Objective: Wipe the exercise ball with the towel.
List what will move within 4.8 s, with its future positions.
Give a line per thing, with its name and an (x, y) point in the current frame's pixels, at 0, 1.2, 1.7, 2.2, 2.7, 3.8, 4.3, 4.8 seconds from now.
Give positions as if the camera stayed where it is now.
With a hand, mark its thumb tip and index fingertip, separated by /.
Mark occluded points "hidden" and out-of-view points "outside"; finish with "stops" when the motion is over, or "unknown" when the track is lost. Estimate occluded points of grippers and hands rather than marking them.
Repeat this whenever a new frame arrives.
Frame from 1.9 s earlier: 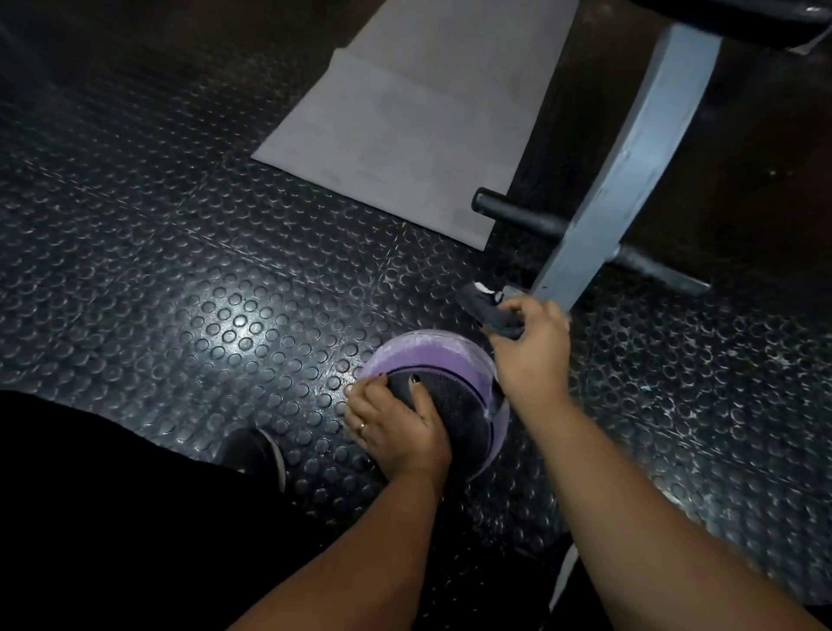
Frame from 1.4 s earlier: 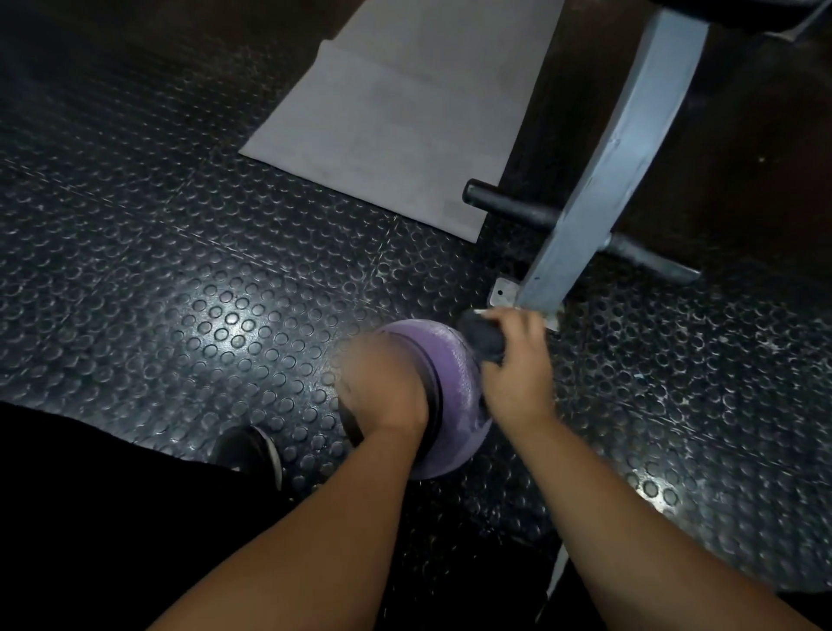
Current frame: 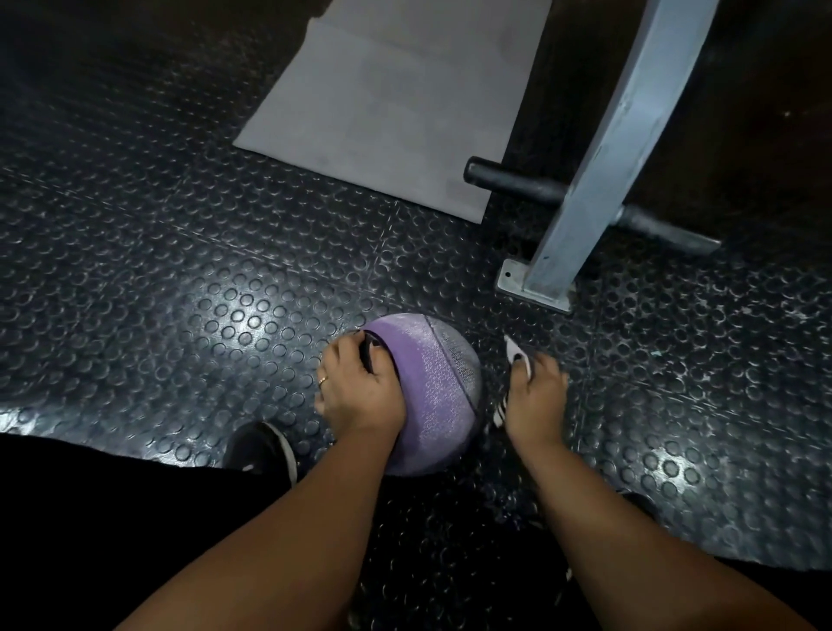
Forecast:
purple and black exercise ball: (406, 394) (407, 381) (406, 381) (403, 383) (404, 382) (406, 391) (401, 399) (388, 417)
gray and white striped towel: (515, 373) (438, 390) (436, 329) (437, 328) (448, 371) (449, 335) (467, 375) (405, 407)
left hand: (371, 344)/(365, 342) (391, 309)/(379, 315) (390, 311)/(380, 318) (390, 315)/(383, 317) (388, 311)/(381, 312) (390, 330)/(383, 325) (384, 337)/(364, 329) (352, 359)/(348, 360)
right hand: (519, 357)/(513, 363) (433, 407)/(429, 365) (432, 332)/(427, 317) (436, 330)/(431, 311) (447, 389)/(446, 349) (447, 327)/(443, 336) (461, 357)/(453, 373) (402, 433)/(384, 397)

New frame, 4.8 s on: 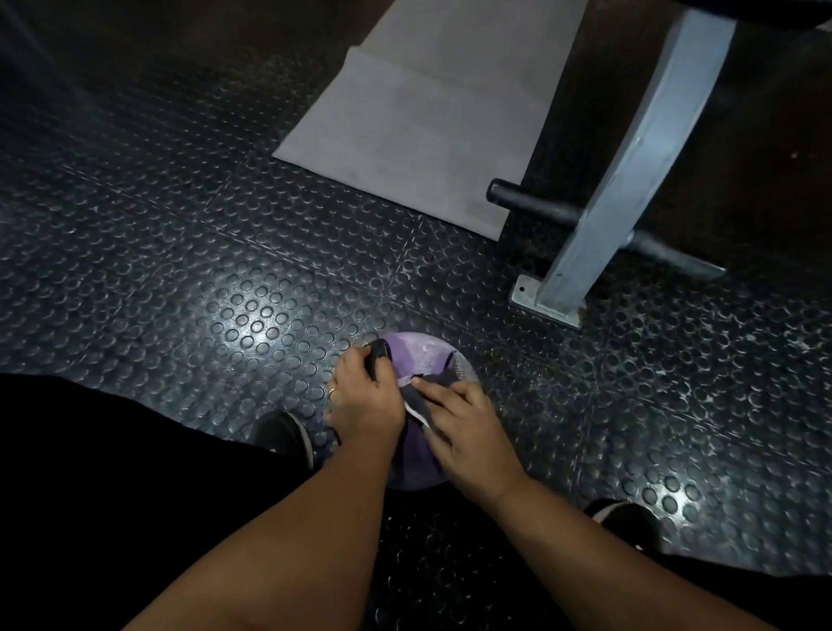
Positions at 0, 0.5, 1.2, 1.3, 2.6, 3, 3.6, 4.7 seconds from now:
purple and black exercise ball: (408, 410) (409, 417) (408, 414) (409, 416) (411, 419) (420, 423) stops
gray and white striped towel: (426, 398) (426, 354) (419, 364) (422, 350) (428, 382) (437, 350) (436, 356) (436, 344)
left hand: (379, 354)/(374, 355) (384, 370)/(375, 365) (388, 365)/(377, 362) (391, 370)/(380, 365) (396, 377)/(393, 362) (405, 385)/(409, 364) (403, 377)/(414, 353) (411, 369)/(421, 350)
right hand: (423, 422)/(408, 388) (445, 363)/(415, 338) (445, 371)/(414, 350) (445, 354)/(415, 337) (456, 395)/(421, 369) (460, 355)/(428, 338) (458, 355)/(427, 343) (461, 343)/(438, 334)

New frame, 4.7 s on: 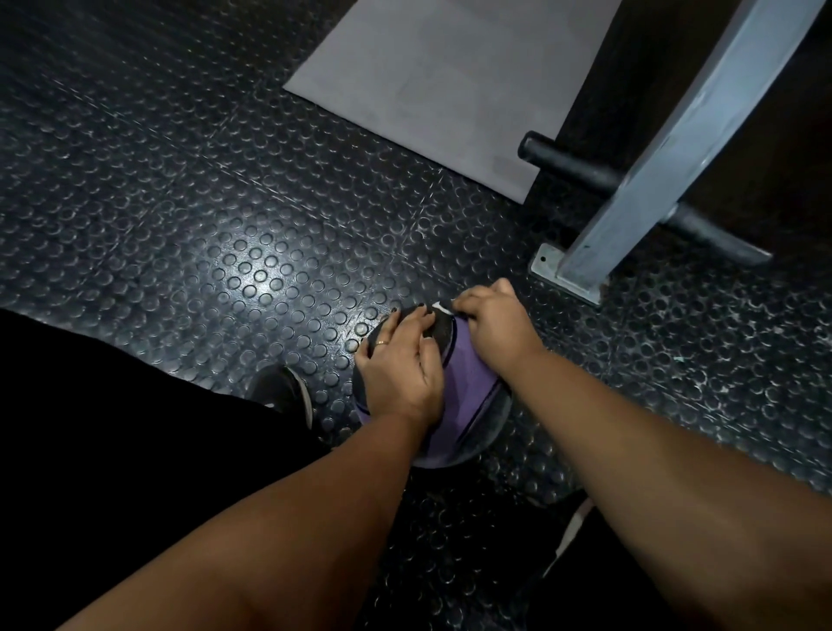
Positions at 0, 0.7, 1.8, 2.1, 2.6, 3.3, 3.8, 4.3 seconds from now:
purple and black exercise ball: (433, 389) (427, 388) (401, 396) (404, 404) (398, 406) (399, 404) stops
gray and white striped towel: (450, 310) (460, 327) (416, 381) (459, 363) (435, 390) (463, 380) (479, 390) (468, 374)
left hand: (423, 335)/(434, 316) (411, 338)/(408, 317) (369, 342)/(359, 341) (371, 349)/(359, 350) (371, 347)/(358, 351) (372, 338)/(359, 347) (379, 340)/(364, 349) (386, 332)/(368, 343)
right hand: (477, 312)/(452, 300) (473, 342)/(458, 322) (420, 407)/(408, 368) (466, 371)/(455, 345) (440, 427)/(434, 386) (465, 397)/(461, 379) (493, 403)/(478, 394) (478, 400)/(471, 366)

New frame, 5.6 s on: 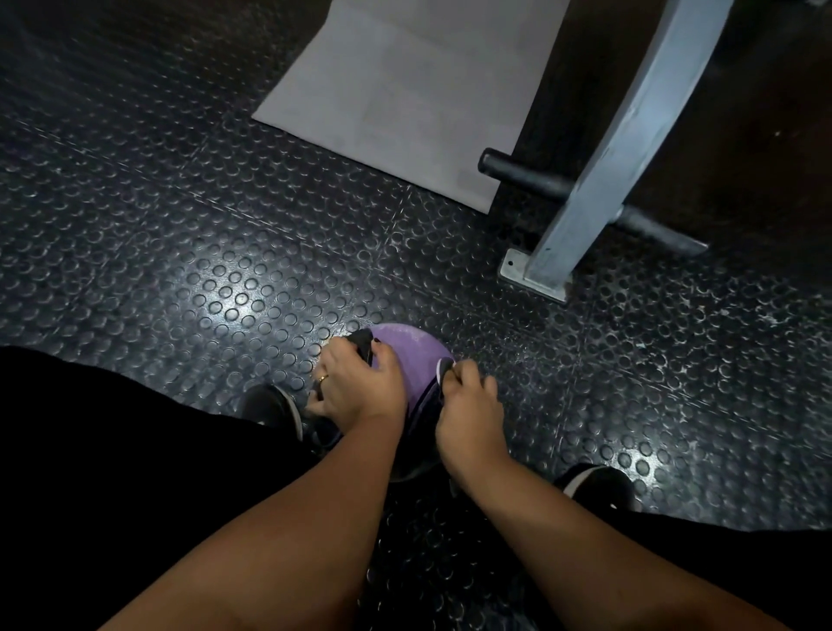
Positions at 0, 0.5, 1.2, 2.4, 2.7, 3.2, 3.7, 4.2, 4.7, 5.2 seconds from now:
purple and black exercise ball: (390, 402) (389, 413) (374, 404) (361, 400) (361, 403) (355, 391) stops
gray and white striped towel: (446, 376) (431, 381) (434, 375) (386, 375) (389, 331) (378, 362) (367, 361) (398, 341) (386, 332) (380, 328)
left hand: (372, 344)/(360, 355) (370, 361)/(355, 365) (369, 334)/(353, 338) (349, 334)/(350, 332) (352, 344)/(358, 333) (342, 316)/(352, 320) (340, 323)/(340, 329) (351, 322)/(345, 326) (348, 320)/(342, 323) (345, 310)/(342, 315)
right hand: (457, 394)/(445, 362) (443, 409)/(426, 374) (438, 399)/(427, 362) (402, 413)/(384, 384) (406, 338)/(384, 325) (403, 406)/(373, 359) (370, 379)/(361, 357) (404, 319)/(398, 317) (401, 343)/(390, 329) (395, 335)/(386, 325)

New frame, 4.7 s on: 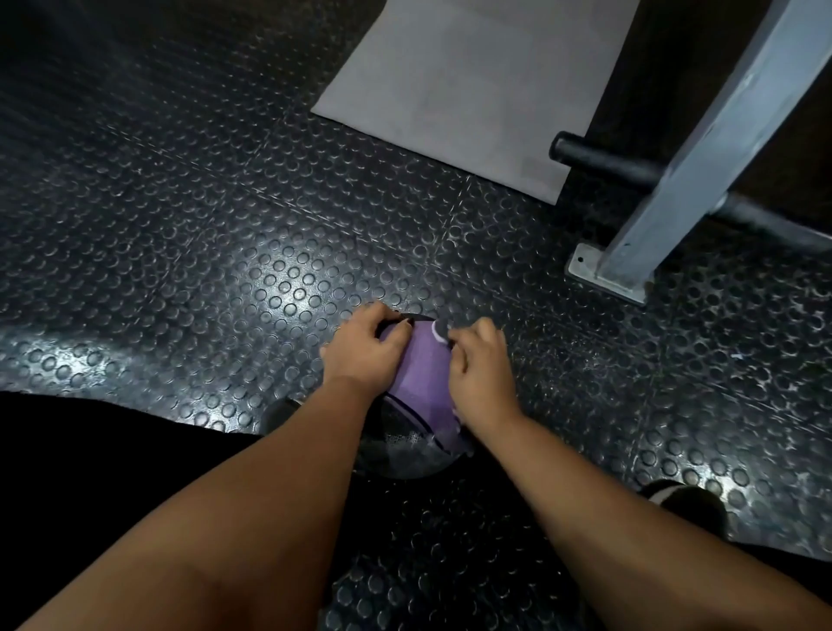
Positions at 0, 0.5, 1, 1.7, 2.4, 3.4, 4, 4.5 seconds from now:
purple and black exercise ball: (407, 397) (408, 394) (405, 392) (414, 394) (497, 443) (474, 453) (474, 438) (508, 390)
gray and white striped towel: (446, 336) (440, 332) (445, 357) (464, 351) (549, 400) (569, 449) (553, 440) (581, 405)
left hand: (407, 321)/(401, 324) (403, 311)/(400, 315) (392, 311)/(388, 321) (368, 320)/(367, 334) (542, 432)/(524, 394) (456, 400)/(404, 400) (413, 366)/(441, 405) (449, 315)/(466, 348)
right hand: (462, 347)/(450, 332) (457, 340)/(446, 328) (452, 375)/(446, 364) (484, 347)/(468, 336) (558, 377)/(557, 367) (580, 426)/(569, 434) (558, 411)/(534, 416) (589, 373)/(564, 374)

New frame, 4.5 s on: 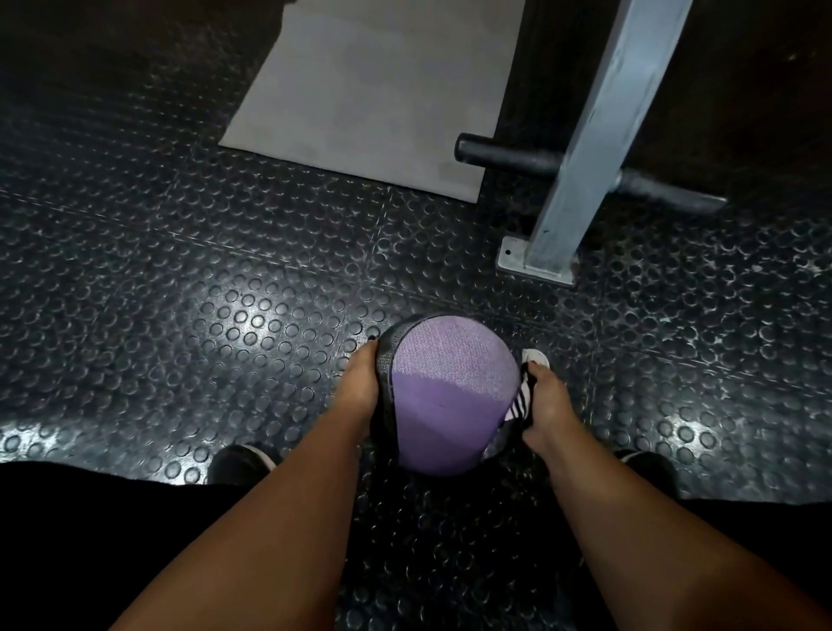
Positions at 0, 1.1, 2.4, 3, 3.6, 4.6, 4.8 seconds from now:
purple and black exercise ball: (450, 396) (442, 387) (443, 395) (446, 400) (444, 399) (429, 394) (430, 397)
gray and white striped towel: (523, 397) (407, 360) (468, 323) (453, 324) (436, 335) (411, 373) (427, 397)
left hand: (377, 333)/(404, 361) (442, 389)/(370, 341) (490, 422)/(392, 340) (486, 438)/(387, 344) (487, 434)/(385, 344) (440, 426)/(354, 351) (448, 430)/(359, 336)
right hand: (524, 364)/(502, 369) (419, 365)/(396, 354) (489, 337)/(467, 317) (467, 332)/(451, 324) (458, 333)/(430, 316) (430, 383)/(405, 356) (446, 398)/(416, 378)

